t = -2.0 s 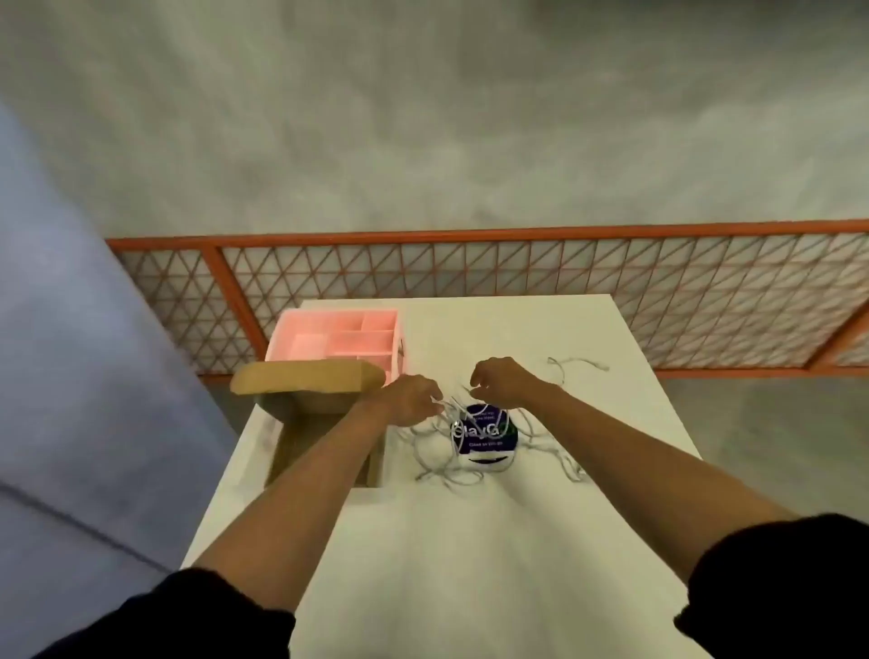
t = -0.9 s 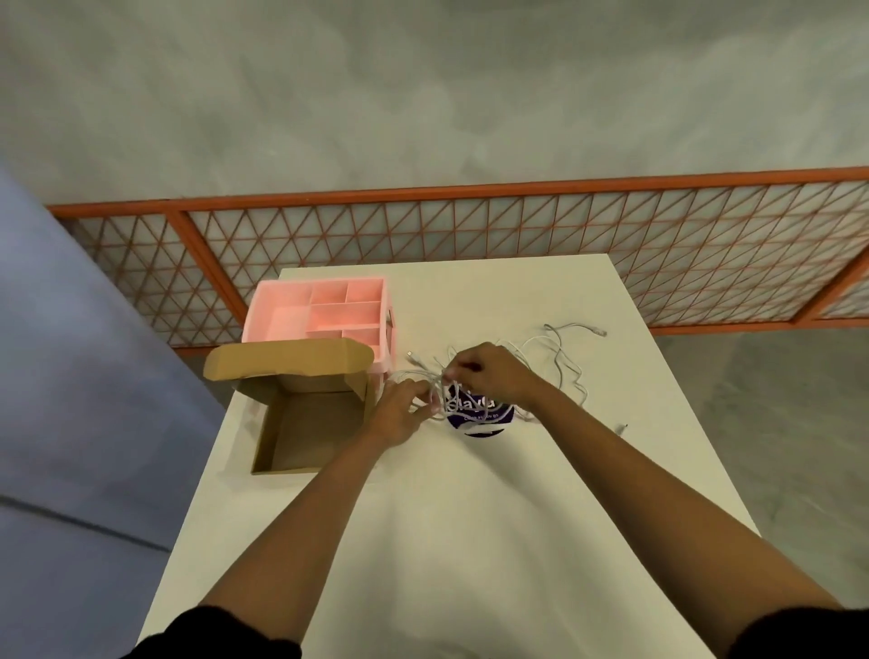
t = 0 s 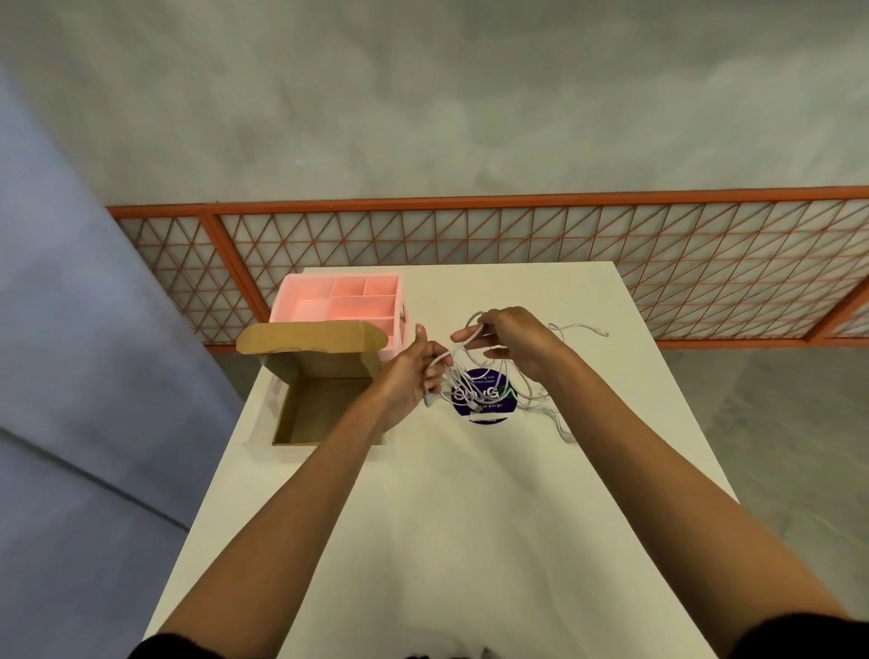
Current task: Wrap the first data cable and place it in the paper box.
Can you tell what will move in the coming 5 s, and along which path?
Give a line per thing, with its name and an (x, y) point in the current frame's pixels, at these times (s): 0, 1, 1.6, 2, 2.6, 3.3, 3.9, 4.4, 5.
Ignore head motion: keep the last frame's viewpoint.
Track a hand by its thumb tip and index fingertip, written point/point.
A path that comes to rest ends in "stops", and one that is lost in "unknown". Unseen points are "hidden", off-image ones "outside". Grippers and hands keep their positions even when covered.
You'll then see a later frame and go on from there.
white data cable: (462, 356) (432, 373) (449, 351) (459, 332) (466, 348) (461, 342) (449, 370) (454, 341) (460, 351)
left hand: (427, 327)/(450, 365) (394, 291)/(403, 269) (454, 339)/(472, 337) (446, 338)/(474, 348) (450, 331)/(453, 346) (439, 299)/(461, 291) (458, 327)/(461, 299) (448, 337)/(482, 340) (453, 340)/(457, 352)
right hand: (484, 320)/(467, 326) (451, 376)/(447, 393) (444, 323)/(445, 326) (460, 282)/(461, 277) (462, 312)/(459, 334) (464, 364)/(458, 382) (455, 391)/(471, 411) (478, 304)/(488, 328) (469, 320)/(466, 353)

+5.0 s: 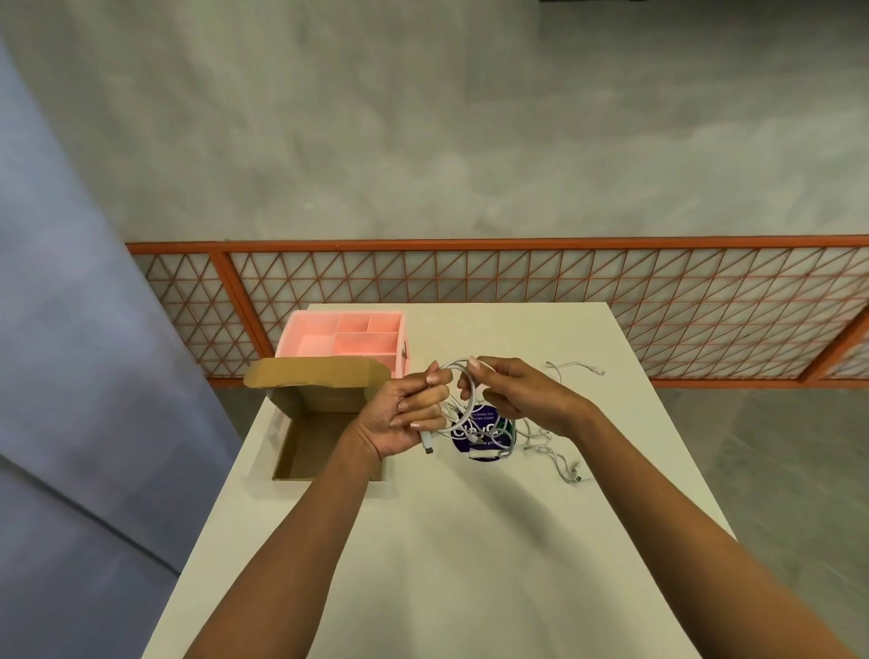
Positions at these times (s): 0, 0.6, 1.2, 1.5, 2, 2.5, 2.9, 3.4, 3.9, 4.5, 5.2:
white data cable: (462, 387) (465, 379) (446, 366) (439, 375) (438, 386) (462, 400) (464, 399) (471, 402) (472, 397) (464, 394) (457, 396)
left hand: (455, 377)/(459, 389) (455, 357)/(444, 379) (432, 337)/(455, 327) (440, 340)/(445, 326) (450, 363)/(453, 348) (471, 381)/(501, 385) (462, 371)/(459, 390) (454, 365)/(450, 387) (452, 375)/(463, 387) (449, 361)/(469, 374) (437, 368)/(436, 387)
right hand: (470, 358)/(468, 390) (470, 346)/(468, 372) (475, 389)/(460, 408) (455, 423)/(455, 441) (464, 377)/(475, 403) (471, 336)/(478, 367) (474, 345)/(473, 363) (469, 358)/(488, 387) (471, 356)/(493, 383) (482, 368)/(488, 389) (517, 375)/(505, 383)

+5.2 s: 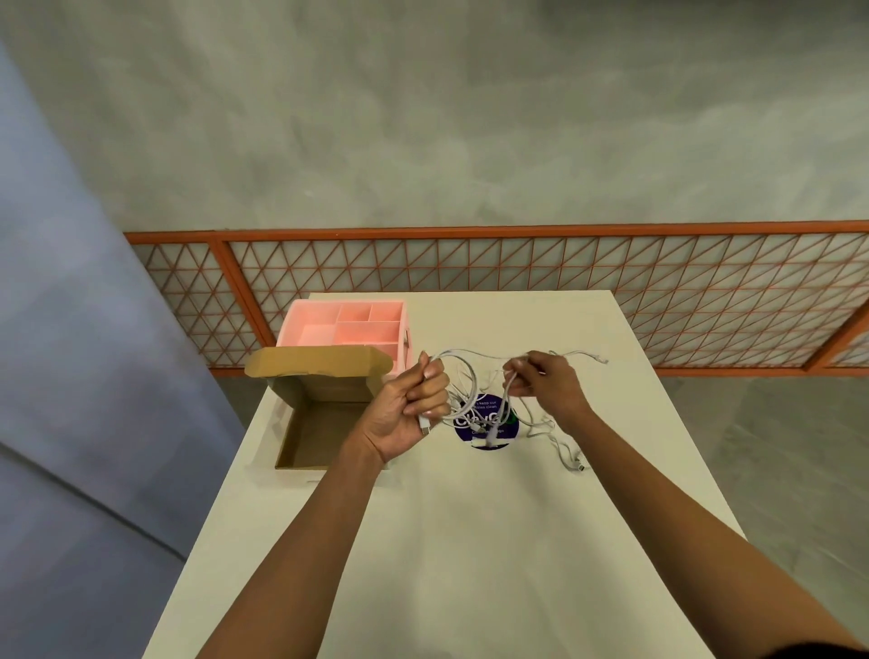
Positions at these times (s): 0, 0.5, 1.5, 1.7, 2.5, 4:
white data cable: (459, 385) (465, 391) (458, 389) (458, 387) (452, 383) (449, 403)
left hand: (438, 357)/(438, 376) (448, 358)/(440, 385) (442, 351)/(430, 378) (445, 348)/(433, 376) (438, 361)/(435, 386) (449, 372)/(453, 386)
right hand: (520, 364)/(507, 372) (507, 341)/(496, 342) (462, 382)/(446, 376) (460, 396)/(445, 376) (476, 342)/(454, 347) (462, 374)/(461, 380)

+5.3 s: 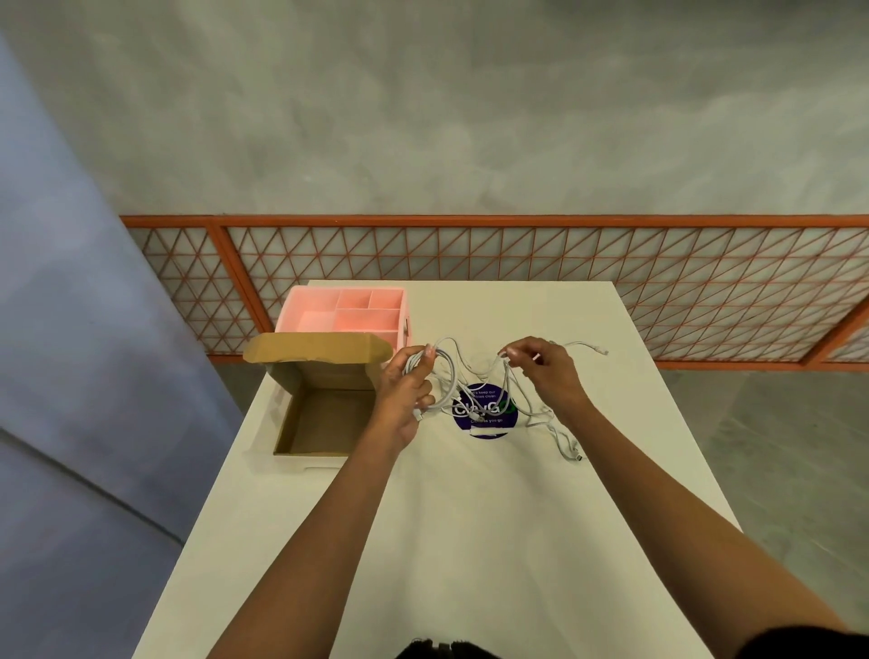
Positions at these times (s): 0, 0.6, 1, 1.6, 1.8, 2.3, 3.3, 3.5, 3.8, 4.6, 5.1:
white data cable: (436, 379) (456, 380) (456, 381) (445, 375) (443, 374) (440, 374) (425, 381) (429, 390) (448, 390) (441, 382) (453, 382)
left hand: (434, 352)/(433, 351) (454, 358)/(458, 356) (453, 359)/(457, 358) (449, 345)/(446, 347) (443, 346)/(440, 347) (442, 347)/(437, 351) (418, 358)/(417, 363) (411, 361)/(418, 374) (433, 379)/(435, 386) (449, 362)/(450, 350) (458, 364)/(456, 354)
right hand: (510, 351)/(502, 356) (507, 339)/(503, 339) (474, 357)/(475, 361) (452, 371)/(447, 376) (453, 395)/(447, 377) (463, 370)/(456, 365) (519, 305)/(506, 305) (533, 308)/(520, 301) (547, 298)/(537, 293) (542, 349)/(529, 344) (484, 372)/(483, 374)

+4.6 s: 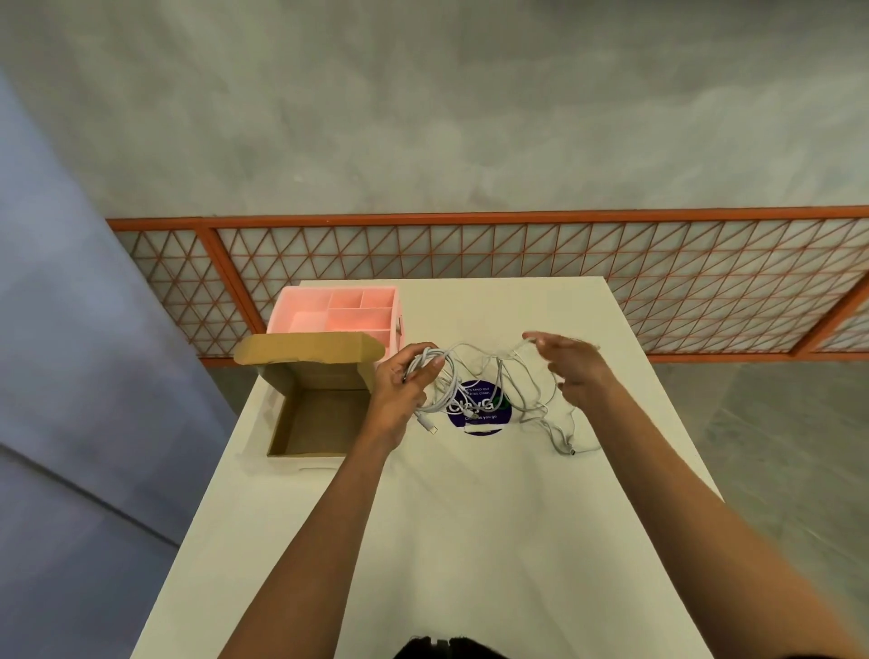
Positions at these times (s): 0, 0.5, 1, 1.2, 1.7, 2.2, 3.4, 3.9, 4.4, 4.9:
white data cable: (433, 379) (445, 379) (435, 380) (433, 381) (428, 384) (415, 383) (441, 414) (446, 396) stops
left hand: (441, 360)/(441, 348) (450, 362)/(447, 352) (442, 364)/(440, 355) (440, 366)/(436, 357) (428, 367)/(423, 359) (413, 364)/(405, 360) (446, 386)/(455, 388) (458, 379)/(457, 374) stops
right hand: (534, 345)/(521, 340) (476, 369)/(476, 370) (445, 379)/(445, 372) (449, 394)/(451, 377) (464, 400)/(443, 393) (488, 391)/(490, 380) (521, 357)/(517, 371) (526, 359)/(516, 372) (484, 384)/(474, 385) (472, 385)/(457, 391)

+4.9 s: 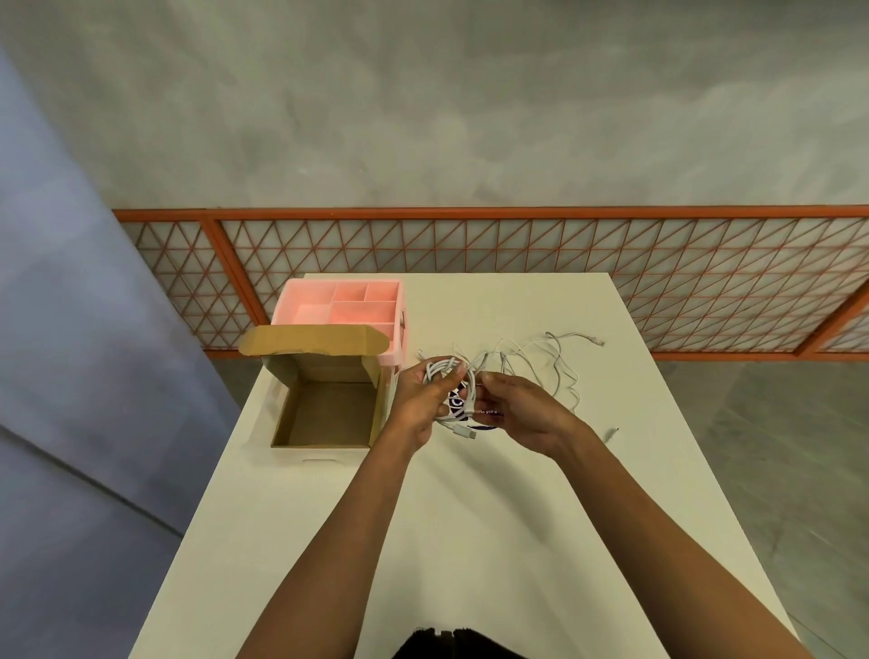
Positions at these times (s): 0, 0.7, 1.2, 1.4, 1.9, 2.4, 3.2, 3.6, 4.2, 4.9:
white data cable: (452, 389) (442, 386) (429, 377) (426, 374) (432, 366) (439, 369) (443, 368) (450, 375) (449, 384) (436, 378)
left hand: (465, 368)/(464, 364) (454, 364)/(451, 358) (435, 353)/(432, 350) (430, 351)/(424, 349) (437, 339)/(429, 332) (453, 345)/(443, 336) (472, 371)/(452, 351) (475, 375)/(450, 352) (477, 385)/(450, 368) (464, 371)/(435, 361)
right hand: (477, 378)/(461, 385) (473, 409)/(457, 405) (474, 413)/(469, 418) (479, 419)/(475, 426) (468, 398)/(468, 423) (500, 382)/(498, 401) (497, 367)/(487, 368) (489, 374)/(478, 372) (465, 393)/(461, 383) (457, 396)/(465, 383)

